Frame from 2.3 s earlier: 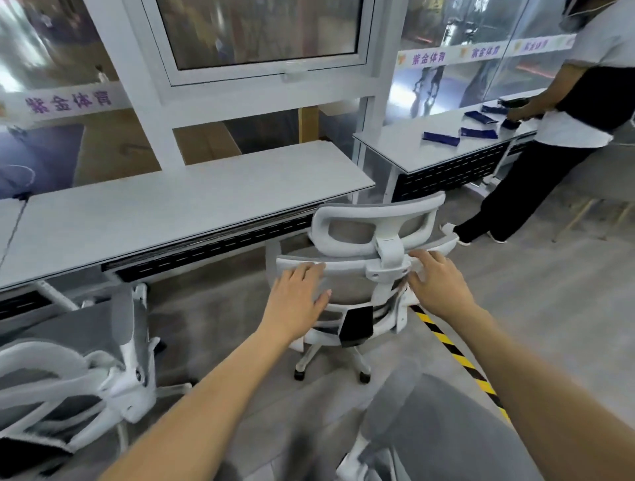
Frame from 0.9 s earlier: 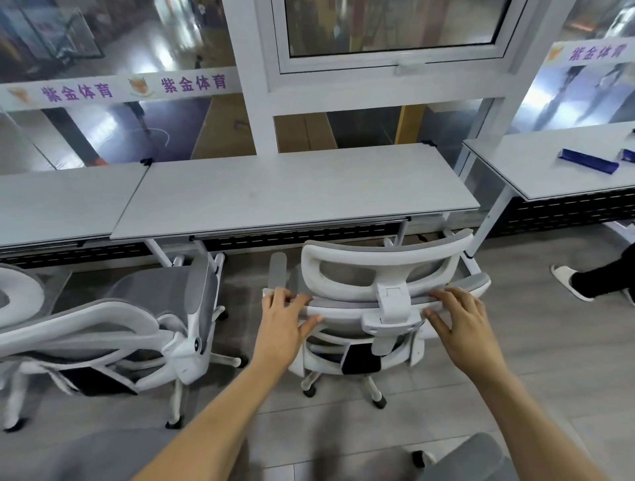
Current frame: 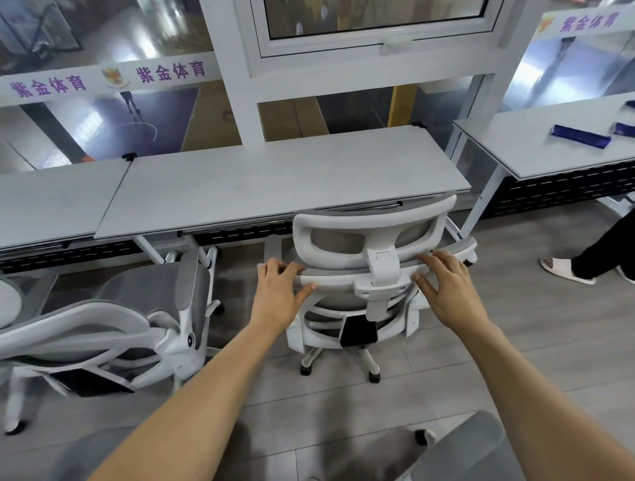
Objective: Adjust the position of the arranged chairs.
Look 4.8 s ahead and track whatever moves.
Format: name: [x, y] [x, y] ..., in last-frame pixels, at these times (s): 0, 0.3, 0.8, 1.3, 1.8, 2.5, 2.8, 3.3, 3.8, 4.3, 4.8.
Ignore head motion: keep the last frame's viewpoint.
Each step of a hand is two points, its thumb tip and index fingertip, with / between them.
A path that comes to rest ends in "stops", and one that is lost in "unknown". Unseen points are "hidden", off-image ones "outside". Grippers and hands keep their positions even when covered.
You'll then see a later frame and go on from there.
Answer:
white office chair with grey mesh: [466, 454] [466, 454] [466, 454] outside outside outside outside outside outside outside outside
left hand: [313, 283]/[302, 270] [320, 315]/[312, 293] outside outside outside unknown
right hand: [418, 276]/[421, 257] [450, 299]/[451, 271] [557, 430]/[539, 388] unknown

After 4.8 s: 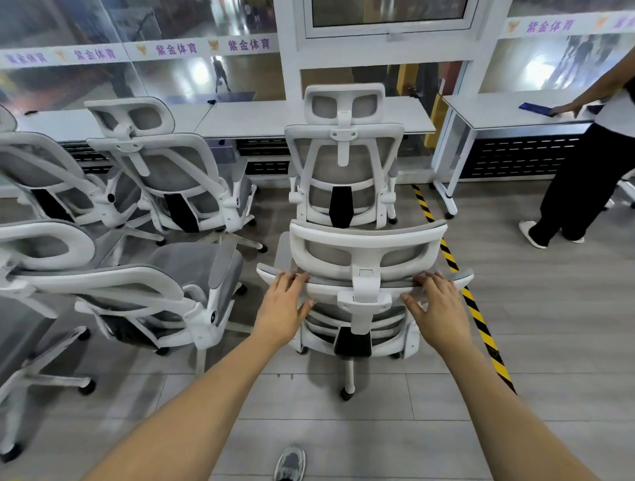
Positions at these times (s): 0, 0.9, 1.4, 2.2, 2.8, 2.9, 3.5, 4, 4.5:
white office chair with grey mesh: [359, 303] [342, 304] [342, 304] [342, 304] [342, 304] [355, 301] [341, 296] [326, 297] [315, 294]
left hand: [311, 299]/[305, 275] [51, 365]/[63, 350] outside [43, 295]/[44, 274] [98, 282]/[106, 262] [104, 275]/[112, 257] stops
right hand: [405, 294]/[416, 281] [154, 335]/[158, 318] [77, 299]/[81, 280] [109, 269]/[117, 261] [221, 270]/[236, 252] [253, 277]/[270, 263] [258, 272]/[276, 275] [258, 279]/[276, 279] [263, 279]/[276, 276]

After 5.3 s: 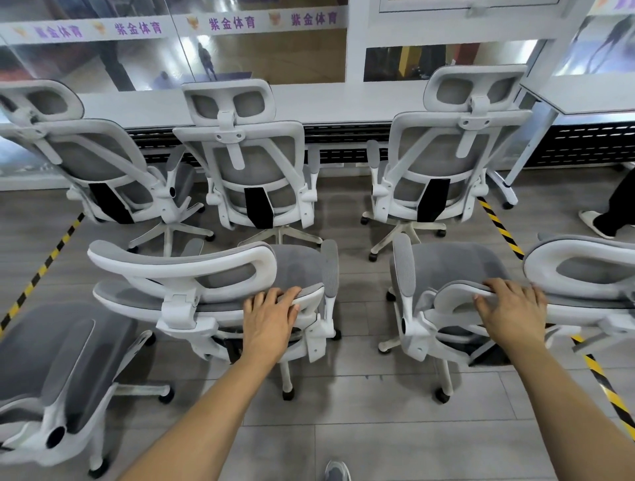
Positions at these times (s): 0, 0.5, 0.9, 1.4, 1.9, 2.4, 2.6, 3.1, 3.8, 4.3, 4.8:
white office chair with grey mesh: [531, 309] [410, 327] stops
white office chair with grey mesh: [218, 307] [236, 306] [245, 311] [245, 311] [245, 311] [245, 311] [245, 311] [245, 311] [245, 311] [245, 311] [279, 307]
white office chair with grey mesh: [65, 387] [65, 387] [65, 387] [65, 387] outside outside outside outside outside outside outside
left hand: [295, 304]/[295, 288] [243, 320]/[246, 308] outside outside outside outside outside outside outside outside outside
right hand: [477, 298]/[486, 290] [330, 292]/[328, 275] [64, 400]/[65, 380] outside outside outside outside outside outside [31, 296]/[42, 276] [106, 300]/[119, 295]

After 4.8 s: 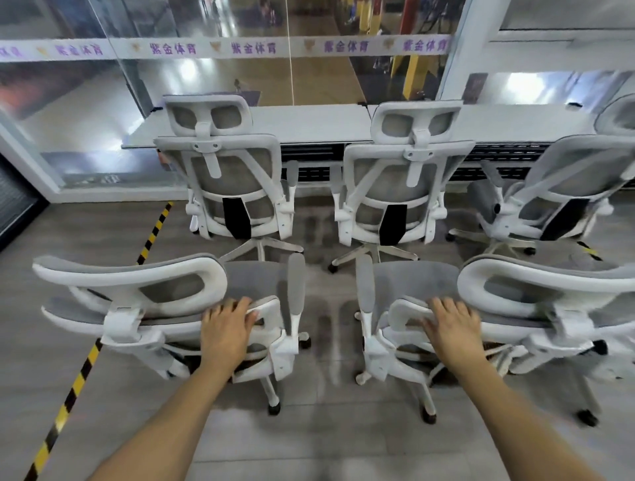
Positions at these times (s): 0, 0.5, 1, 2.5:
white office chair with grey mesh: [501, 327] [502, 333] [501, 332] [447, 331]
white office chair with grey mesh: [174, 327] [170, 337] [175, 342] [562, 370]
left hand: [252, 313]/[248, 309] [249, 323]/[246, 317] [272, 336]/[267, 318] outside
right hand: [427, 322]/[436, 316] [432, 340]/[440, 329] [435, 333]/[439, 315] outside

